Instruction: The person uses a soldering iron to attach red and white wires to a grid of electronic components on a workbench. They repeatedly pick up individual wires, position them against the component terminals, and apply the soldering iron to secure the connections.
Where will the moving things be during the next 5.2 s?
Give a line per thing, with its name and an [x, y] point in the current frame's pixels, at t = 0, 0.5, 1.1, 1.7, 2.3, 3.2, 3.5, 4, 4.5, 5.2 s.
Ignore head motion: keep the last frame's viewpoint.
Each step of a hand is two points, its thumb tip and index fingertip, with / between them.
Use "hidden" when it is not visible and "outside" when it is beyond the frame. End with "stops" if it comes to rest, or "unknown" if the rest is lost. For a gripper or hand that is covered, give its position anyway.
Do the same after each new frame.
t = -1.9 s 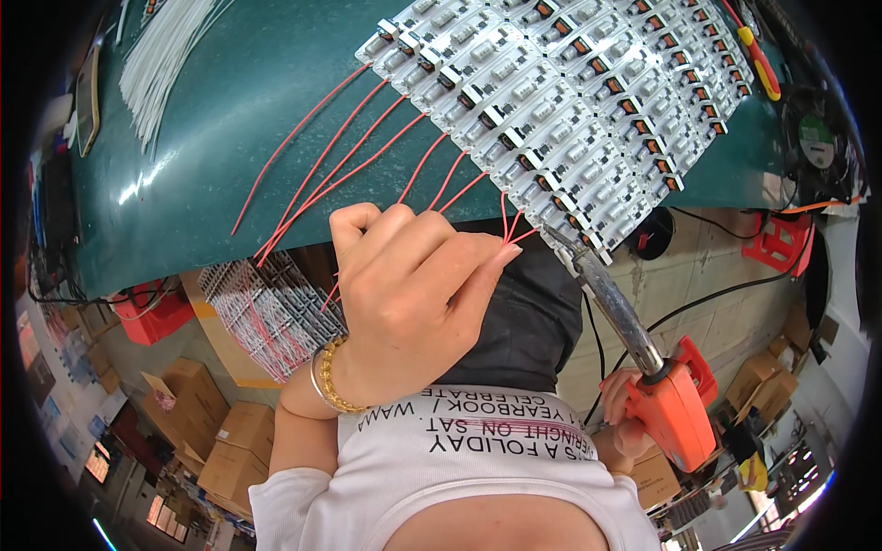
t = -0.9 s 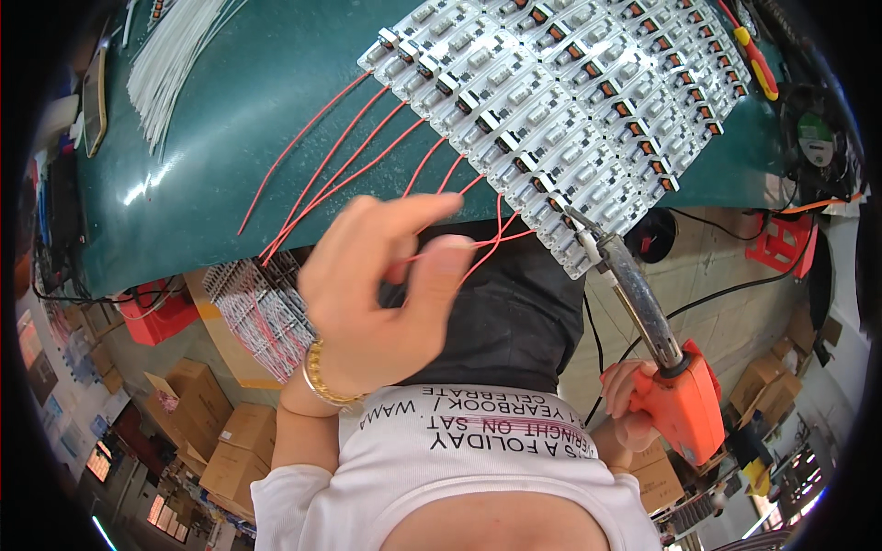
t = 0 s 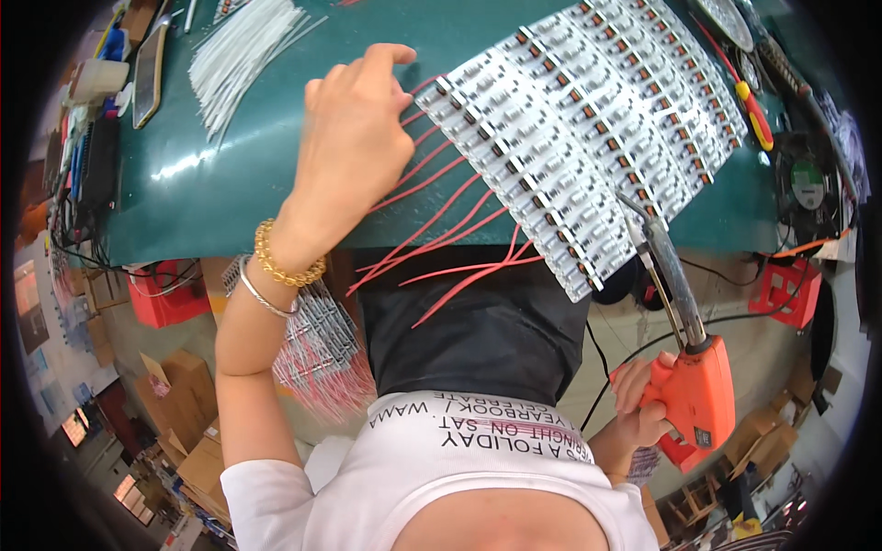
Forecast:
orange soldering gun: [696, 375] [666, 428] [649, 435] [686, 403] [696, 364] [692, 375] [684, 419] [648, 434] [652, 444] [648, 445]
red wire: [418, 90] [534, 277] [539, 282] [524, 283] stops
red wire: hidden hidden hidden hidden hidden hidden [425, 271] [527, 293] stops
left hand: [391, 101]/[403, 62] [509, 285]/[508, 276] [514, 291]/[515, 286] [506, 183]/[499, 162] outside outside [517, 253]/[509, 252] [518, 306]/[515, 312] stops
right hand: [654, 421]/[664, 343] [626, 472]/[634, 398] [594, 454]/[598, 437] [647, 444]/[660, 371] [661, 400]/[668, 337] [658, 411]/[665, 344] [646, 456]/[657, 377] [603, 470]/[609, 420] [594, 470]/[601, 440] [593, 464]/[612, 423]

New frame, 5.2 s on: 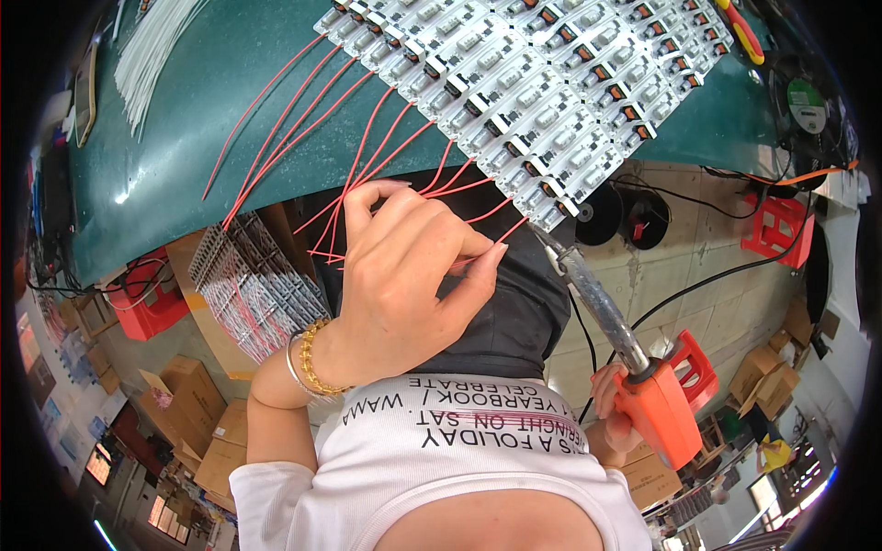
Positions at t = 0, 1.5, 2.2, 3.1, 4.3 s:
orange soldering gun: [653, 399] [685, 396] [651, 389] [724, 306] [649, 273]
red wire: [506, 237] hidden [489, 228] [489, 228] hidden
red wire: hidden [536, 250] [522, 237] [427, 269] [427, 269]
left hand: [482, 248]/[477, 254] [512, 254]/[513, 248] [510, 242]/[511, 240] [216, 50]/[198, 38] [292, 94]/[276, 100]
right hand: [594, 424]/[612, 376] [649, 434]/[642, 376] [604, 425]/[600, 390] [682, 343]/[682, 274] [570, 361]/[578, 268]

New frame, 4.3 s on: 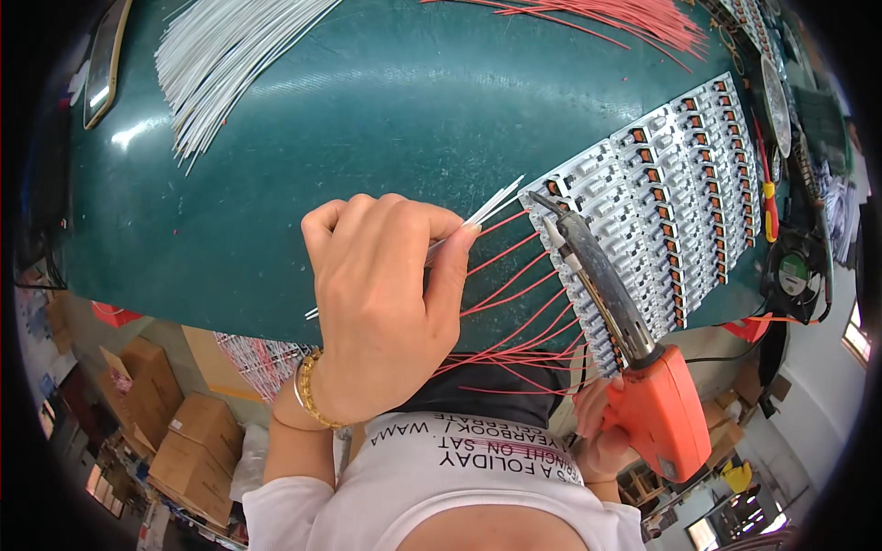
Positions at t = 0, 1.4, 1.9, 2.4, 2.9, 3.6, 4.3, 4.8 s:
orange soldering gun: [653, 395] [648, 416] [652, 422] [632, 420] [630, 415] [641, 424] [620, 418] [628, 421]
small bunch of white wires: [471, 223] [483, 249] [487, 252] [493, 257] [490, 254] [485, 247] [507, 260] [511, 257]
left hand: [448, 229]/[440, 240] [465, 257]/[458, 270] [467, 260]/[462, 270] [471, 266]/[471, 271] [469, 263]/[469, 271] [470, 264]/[471, 265] [492, 274]/[494, 282] [495, 279]/[496, 284]
right hand: [597, 447]/[605, 381] [578, 429]/[590, 415] [576, 439]/[585, 424] [571, 445]/[581, 428] [574, 435]/[578, 421] [578, 449]/[599, 379] [573, 425]/[572, 409] [582, 451]/[584, 384]

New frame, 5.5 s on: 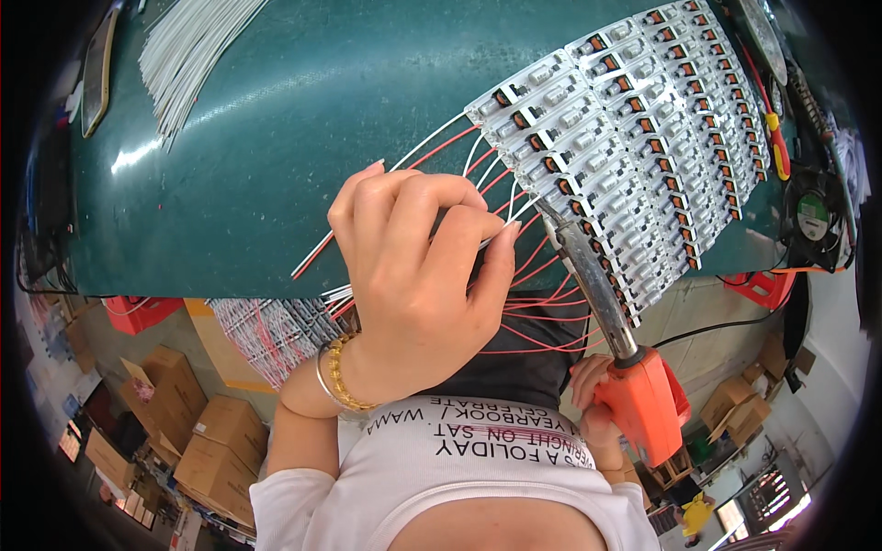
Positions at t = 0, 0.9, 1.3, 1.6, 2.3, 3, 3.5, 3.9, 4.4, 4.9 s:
orange soldering gun: [638, 391] [641, 397] [639, 403] [645, 398] [668, 372] [665, 387] [645, 401] [636, 396] [642, 399] [652, 411]
small bunch of white wires: [510, 218] [516, 232] [482, 210] [456, 194] stops
small bunch of white wires: hidden hidden hidden hidden hidden [293, 17] [503, 265] [510, 257] [508, 253] [516, 278]
left hand: [485, 227]/[485, 231] [496, 241]/[500, 250] unknown
right hand: [571, 420]/[586, 378] [579, 412]/[583, 389] [573, 427]/[584, 408] [592, 407]/[589, 397] [632, 412]/[619, 369] [622, 422]/[637, 346] [594, 426]/[600, 369] [573, 419]/[589, 375] [586, 399]/[580, 394] [596, 438]/[610, 362]

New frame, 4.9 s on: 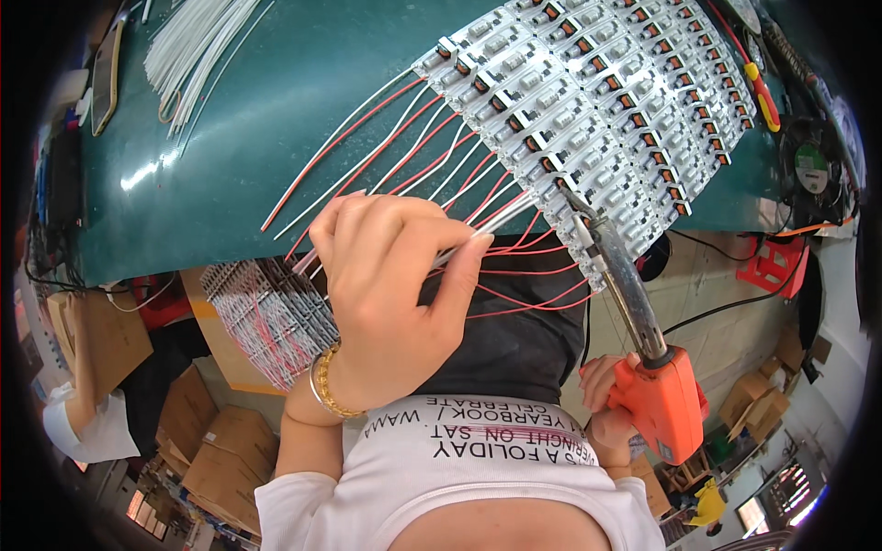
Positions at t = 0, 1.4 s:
right hand: [598, 423]/[611, 341] [582, 404]/[592, 374]

